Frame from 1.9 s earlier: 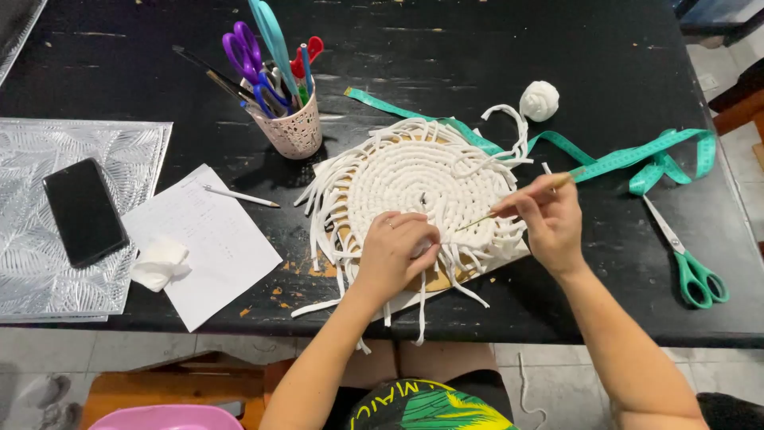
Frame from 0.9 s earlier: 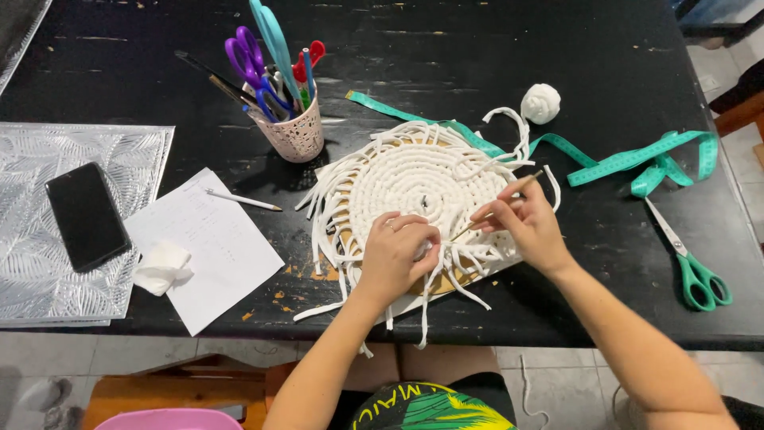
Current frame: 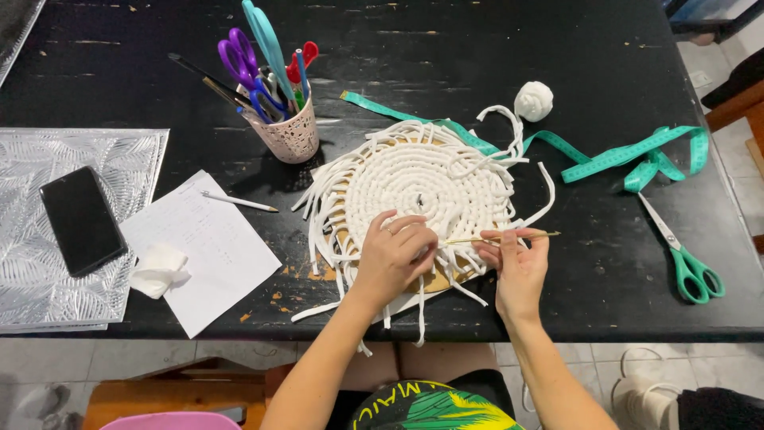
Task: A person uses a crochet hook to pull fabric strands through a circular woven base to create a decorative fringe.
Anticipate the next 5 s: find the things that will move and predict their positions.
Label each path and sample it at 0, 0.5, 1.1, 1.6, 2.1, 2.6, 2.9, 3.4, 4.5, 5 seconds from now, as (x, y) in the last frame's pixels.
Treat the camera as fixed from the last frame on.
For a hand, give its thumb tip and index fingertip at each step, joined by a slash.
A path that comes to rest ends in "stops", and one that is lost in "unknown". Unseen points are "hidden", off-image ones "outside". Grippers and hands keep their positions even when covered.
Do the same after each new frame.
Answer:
gold crochet hook: (501, 238) (546, 229) (458, 230) (452, 232) (438, 232) (443, 237) (450, 222) (440, 250) (456, 224) (455, 223)
left hand: (437, 249)/(436, 244) (436, 249)/(439, 242) (440, 240)/(437, 240) (442, 242)/(438, 241) (443, 240)/(440, 242) (443, 243)/(443, 243) (442, 247)/(443, 248) (445, 250)/(444, 257) (438, 254)/(438, 248) (442, 251)/(441, 249)
right hand: (510, 229)/(518, 230) (543, 223)/(550, 222) (453, 243)/(448, 234) (453, 241)/(447, 238) (450, 240)/(450, 239) (451, 247)/(451, 238) (450, 247)/(454, 240) (448, 248)/(450, 241) (450, 252)/(455, 248) (453, 252)/(457, 247)

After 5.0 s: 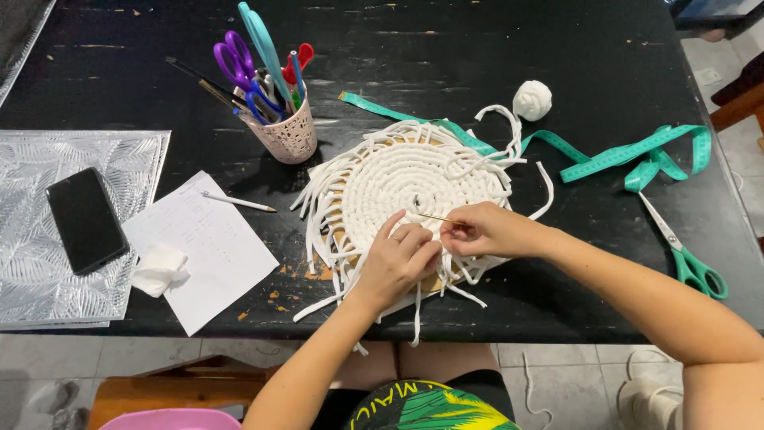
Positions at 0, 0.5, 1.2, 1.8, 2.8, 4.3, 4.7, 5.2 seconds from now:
gold crochet hook: (451, 221) (445, 236) (490, 251) (504, 185) (445, 192) (500, 224) (496, 237) (495, 219)
right hand: (449, 250)/(453, 245) (450, 246)/(443, 240) (460, 254)/(462, 240) (492, 190)/(490, 183) (433, 205)/(436, 200) (486, 217)/(498, 219) (492, 221)/(500, 229) (490, 204)/(500, 210)

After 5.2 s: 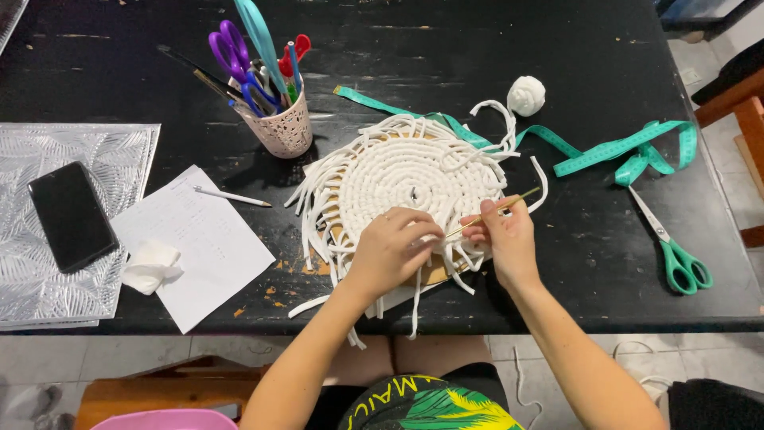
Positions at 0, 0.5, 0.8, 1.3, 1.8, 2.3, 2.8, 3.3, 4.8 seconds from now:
gold crochet hook: (489, 213) (481, 191) (474, 198) (451, 224) (440, 219) (439, 206) (441, 219) (437, 215) (449, 123)
left hand: (434, 244)/(438, 233) (441, 238)/(441, 232) (436, 237)/(434, 233) (433, 240)/(431, 231) (434, 249)/(425, 229) (435, 247)/(426, 226) (434, 251)/(422, 222) (432, 249)/(418, 221) (439, 239)/(428, 227)
right hand: (485, 198)/(494, 204) (457, 194)/(472, 187) (469, 176)/(472, 175) (440, 244)/(444, 235) (433, 243)/(447, 238) (437, 224)/(450, 235) (444, 240)/(443, 232) (435, 225)/(430, 218) (421, 140)/(411, 136)

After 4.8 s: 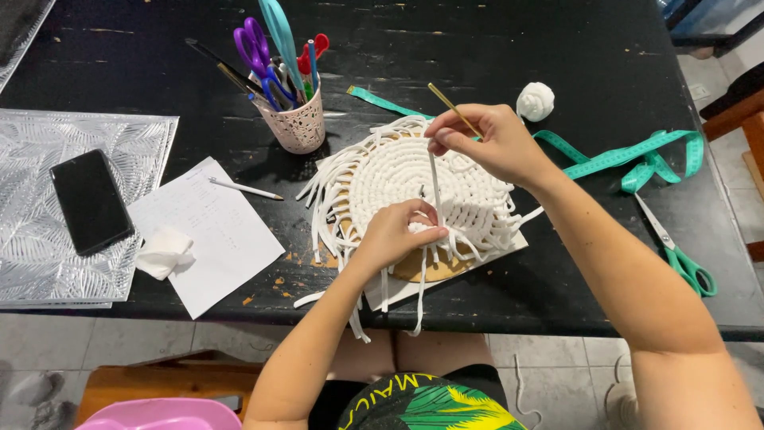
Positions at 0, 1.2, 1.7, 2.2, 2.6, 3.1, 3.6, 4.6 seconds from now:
gold crochet hook: (463, 119) (460, 191) (440, 262) (453, 271) (547, 272) (503, 283) (487, 289) (483, 269)
right hand: (436, 135)/(426, 131) (445, 208)/(450, 214) (445, 267)/(443, 251) (433, 295)/(443, 257) (547, 270)/(518, 272) (497, 274)/(485, 267) (486, 287)/(474, 276) (492, 285)/(481, 267)

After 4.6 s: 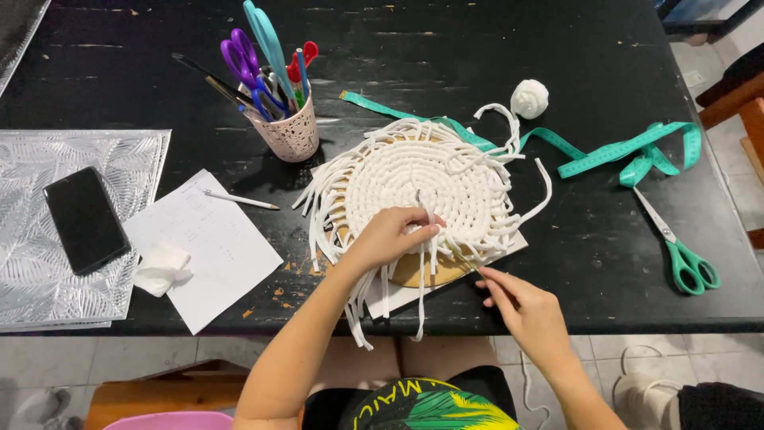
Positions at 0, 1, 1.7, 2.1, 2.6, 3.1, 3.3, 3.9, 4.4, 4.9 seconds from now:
gold crochet hook: (481, 271) (475, 261) (479, 244) (478, 245) (480, 241) (487, 230) (490, 232) (489, 230) (477, 216) (472, 226)
left hand: (438, 228)/(441, 233) (442, 246)/(437, 219) (441, 237)/(435, 230) (445, 236)/(435, 227) (443, 241)/(430, 230) (438, 232)/(429, 232) (444, 238)/(433, 241) stops
right hand: (490, 287)/(479, 269) (478, 267)/(467, 257) (496, 250)/(480, 245) (498, 252)/(481, 246) (513, 243)/(495, 242) (511, 232)/(502, 232) (507, 235)/(501, 236) (505, 231)/(494, 231) (486, 208)/(480, 214) (485, 222)/(479, 225)

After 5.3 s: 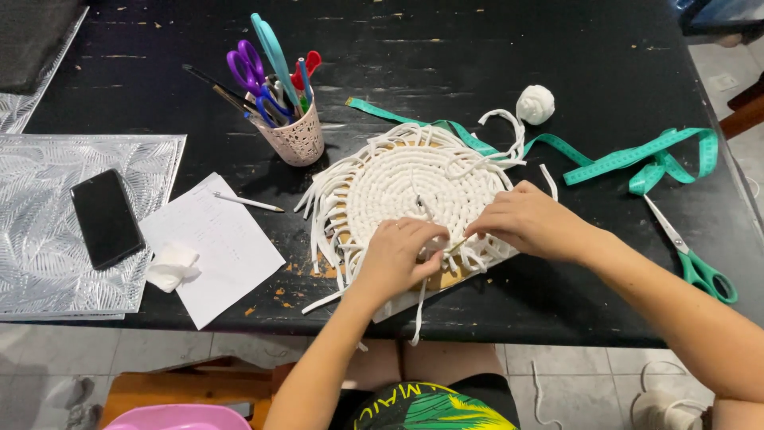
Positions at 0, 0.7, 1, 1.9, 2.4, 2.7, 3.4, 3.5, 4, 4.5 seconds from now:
gold crochet hook: (470, 235) (469, 240) (467, 249) (465, 259) (467, 265) (471, 271) (616, 241) stops
left hand: (442, 255)/(447, 233) (447, 257)/(450, 242) (448, 256)/(450, 244) (446, 255)/(448, 243) (446, 254)/(448, 243) (445, 255)/(447, 241) (442, 246)/(446, 238) (449, 255)/(452, 233) (437, 261)/(441, 247) (431, 322)/(437, 308)
right hand: (483, 232)/(477, 237) (479, 240)/(477, 239) (488, 243)/(480, 245) (496, 263)/(474, 252) (494, 261)/(475, 255) (506, 270)/(482, 262) (569, 243)/(577, 219) (468, 281)/(480, 236) (445, 245)/(445, 240) (541, 299)/(518, 277)

